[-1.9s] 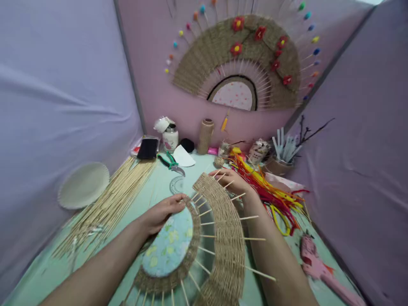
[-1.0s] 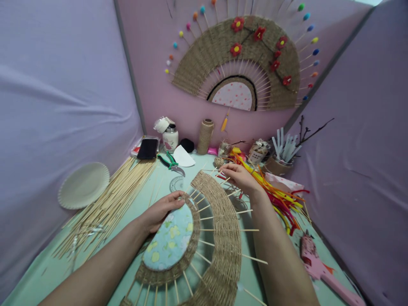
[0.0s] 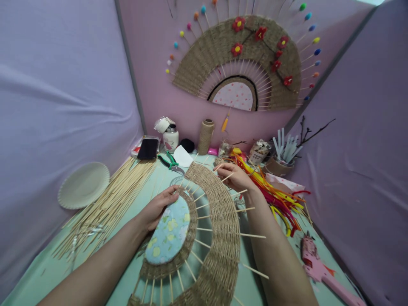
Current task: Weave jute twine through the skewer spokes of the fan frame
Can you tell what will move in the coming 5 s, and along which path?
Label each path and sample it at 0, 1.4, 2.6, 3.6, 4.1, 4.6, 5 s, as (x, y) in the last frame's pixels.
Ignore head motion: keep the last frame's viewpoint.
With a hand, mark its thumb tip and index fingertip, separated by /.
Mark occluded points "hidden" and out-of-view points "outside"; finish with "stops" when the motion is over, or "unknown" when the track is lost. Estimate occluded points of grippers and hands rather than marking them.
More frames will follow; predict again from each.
woven fan frame with blue floral center: (194, 231) (193, 227) (196, 228) (195, 217) (194, 209) (192, 204) (191, 202)
jute twine strand: (239, 200) (239, 198) (240, 201) (239, 198) (237, 195) (237, 189) (235, 189)
left hand: (181, 196)/(183, 191) (179, 189)/(179, 185) (181, 200)/(183, 198) (173, 191)/(177, 190) (170, 187)/(173, 184) (169, 186)/(170, 183) (166, 184)/(169, 181)
right hand: (216, 171)/(215, 171) (226, 164)/(227, 170) (219, 174)/(219, 178) (225, 165)/(226, 168) (219, 167)/(220, 170) (225, 160)/(226, 165) (224, 163)/(226, 169)

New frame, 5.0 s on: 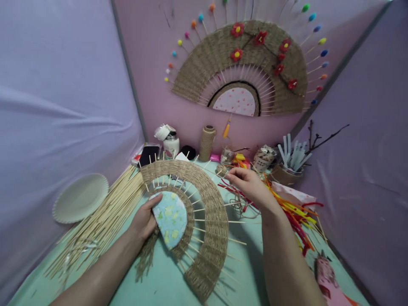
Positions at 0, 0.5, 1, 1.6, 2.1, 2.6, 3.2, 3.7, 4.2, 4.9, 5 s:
woven fan frame with blue floral center: (191, 215) (190, 214) (187, 209) (187, 208) (185, 195) (205, 157) (206, 159) (196, 150) (191, 143) stops
jute twine strand: (238, 204) (237, 204) (235, 203) (237, 202) (244, 200) (268, 178) (269, 172) (263, 167) (264, 167) (260, 173) (260, 174)
left hand: (164, 196)/(168, 193) (163, 196)/(167, 191) (160, 194)/(164, 191) (160, 194)/(163, 190) (157, 185)/(160, 180) (178, 151)/(183, 145) (188, 165)/(193, 157) (180, 160)/(184, 150) (174, 154)/(178, 143) stops
right hand: (225, 174)/(228, 181) (228, 169)/(222, 179) (223, 171)/(218, 182) (224, 172)/(221, 182) (234, 170)/(235, 175) (308, 149)/(263, 154) (271, 156)/(262, 158) (283, 151)/(264, 157) (286, 151)/(267, 157) (281, 154)/(254, 162) (280, 153)/(255, 162)

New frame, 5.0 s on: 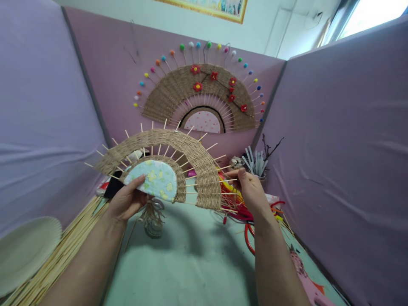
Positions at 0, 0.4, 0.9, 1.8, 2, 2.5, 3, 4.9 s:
woven fan frame with blue floral center: (163, 163) (159, 159) (158, 157) (150, 156) (148, 156) (143, 153) (140, 142) (152, 144)
jute twine strand: (228, 187) (227, 186) (228, 188) (222, 198) (222, 198) (221, 196) (214, 212) (178, 243)
left hand: (146, 178)/(150, 166) (146, 176)/(148, 166) (142, 174)/(144, 162) (140, 173)/(141, 165) (139, 172)/(140, 164) (137, 170)/(138, 160) (117, 164)/(121, 151) (121, 167)/(128, 158)
right hand: (239, 167)/(224, 176) (237, 167)/(231, 171) (250, 163)/(234, 172) (226, 184)/(214, 180) (226, 185)/(213, 181) (224, 181)/(221, 182) (209, 205)/(206, 198) (215, 190)/(215, 187)

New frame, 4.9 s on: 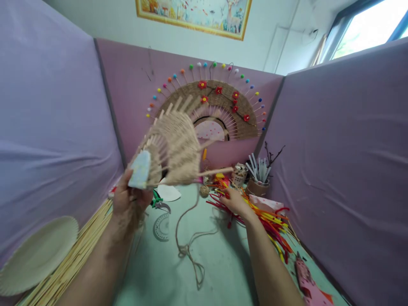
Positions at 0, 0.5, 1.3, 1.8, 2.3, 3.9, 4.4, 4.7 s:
woven fan frame with blue floral center: (164, 151) (163, 160) (166, 163) (167, 170) (167, 170) (177, 182) (178, 177) (172, 165)
jute twine strand: (186, 247) (207, 229) (211, 223) (214, 216) (215, 216) (224, 205) (227, 217) (224, 214)
left hand: (138, 171)/(144, 164) (151, 176)/(152, 166) (150, 176)/(151, 169) (150, 179)/(151, 172) (150, 179)/(152, 171) (151, 183)/(155, 174) (156, 181)/(159, 174) (154, 177)/(156, 169)
right hand: (221, 195)/(220, 193) (227, 180)/(222, 178) (221, 182)/(221, 186) (225, 187)/(231, 192) (226, 185)/(229, 191) (231, 180)/(231, 186) (219, 181)/(218, 188) (215, 185)/(215, 190)

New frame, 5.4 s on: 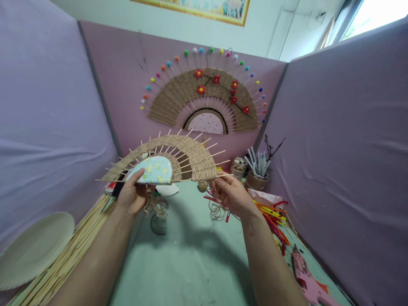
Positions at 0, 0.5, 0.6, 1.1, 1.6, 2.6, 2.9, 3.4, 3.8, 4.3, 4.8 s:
woven fan frame with blue floral center: (164, 158) (176, 177) (180, 181) (175, 182) (174, 192) (173, 186) (171, 193) (165, 209) (166, 213) (169, 217) (169, 217)
jute twine strand: (216, 209) (225, 205) (228, 205) (221, 199) (221, 201) (219, 207) (220, 208) (216, 212) (219, 217) (218, 215) (217, 213)
left hand: (147, 170)/(147, 164) (151, 178)/(156, 170) (153, 177)/(160, 171) (150, 177)/(154, 169) (149, 182)/(156, 174) (146, 171)/(154, 171) (148, 169)/(153, 171) (151, 173)/(153, 177) (155, 175)/(156, 179) (159, 177)/(161, 181) (158, 177)/(161, 180)
right hand: (215, 178)/(212, 177) (223, 172)/(222, 177) (222, 172)/(221, 177) (227, 172)/(225, 176) (225, 181)/(226, 185) (213, 183)/(217, 189) (210, 190)/(216, 192) (218, 199)/(217, 204) (222, 207)/(225, 207) (216, 197)/(218, 200) (209, 192)/(215, 196)

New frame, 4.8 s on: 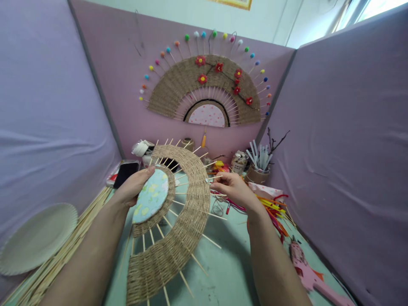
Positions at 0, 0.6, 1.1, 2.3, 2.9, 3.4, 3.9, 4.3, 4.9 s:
woven fan frame with blue floral center: (170, 208) (170, 212) (171, 215) hidden hidden (175, 213) (178, 218) (177, 219) (177, 225)
jute twine strand: (217, 205) (218, 196) (219, 192) (212, 194) (186, 164) (220, 212) (227, 195) (225, 194) (225, 187)
left hand: (158, 169)/(162, 172) (161, 171)/(165, 177) (164, 173)/(168, 179) unknown
right hand: (210, 185)/(216, 189) (221, 175)/(224, 178) (225, 171)/(222, 173) (214, 181)/(211, 186) (221, 189)/(225, 195) (213, 188)/(210, 165) (219, 176)/(221, 181) (220, 175)/(221, 178) (230, 171)/(228, 174)

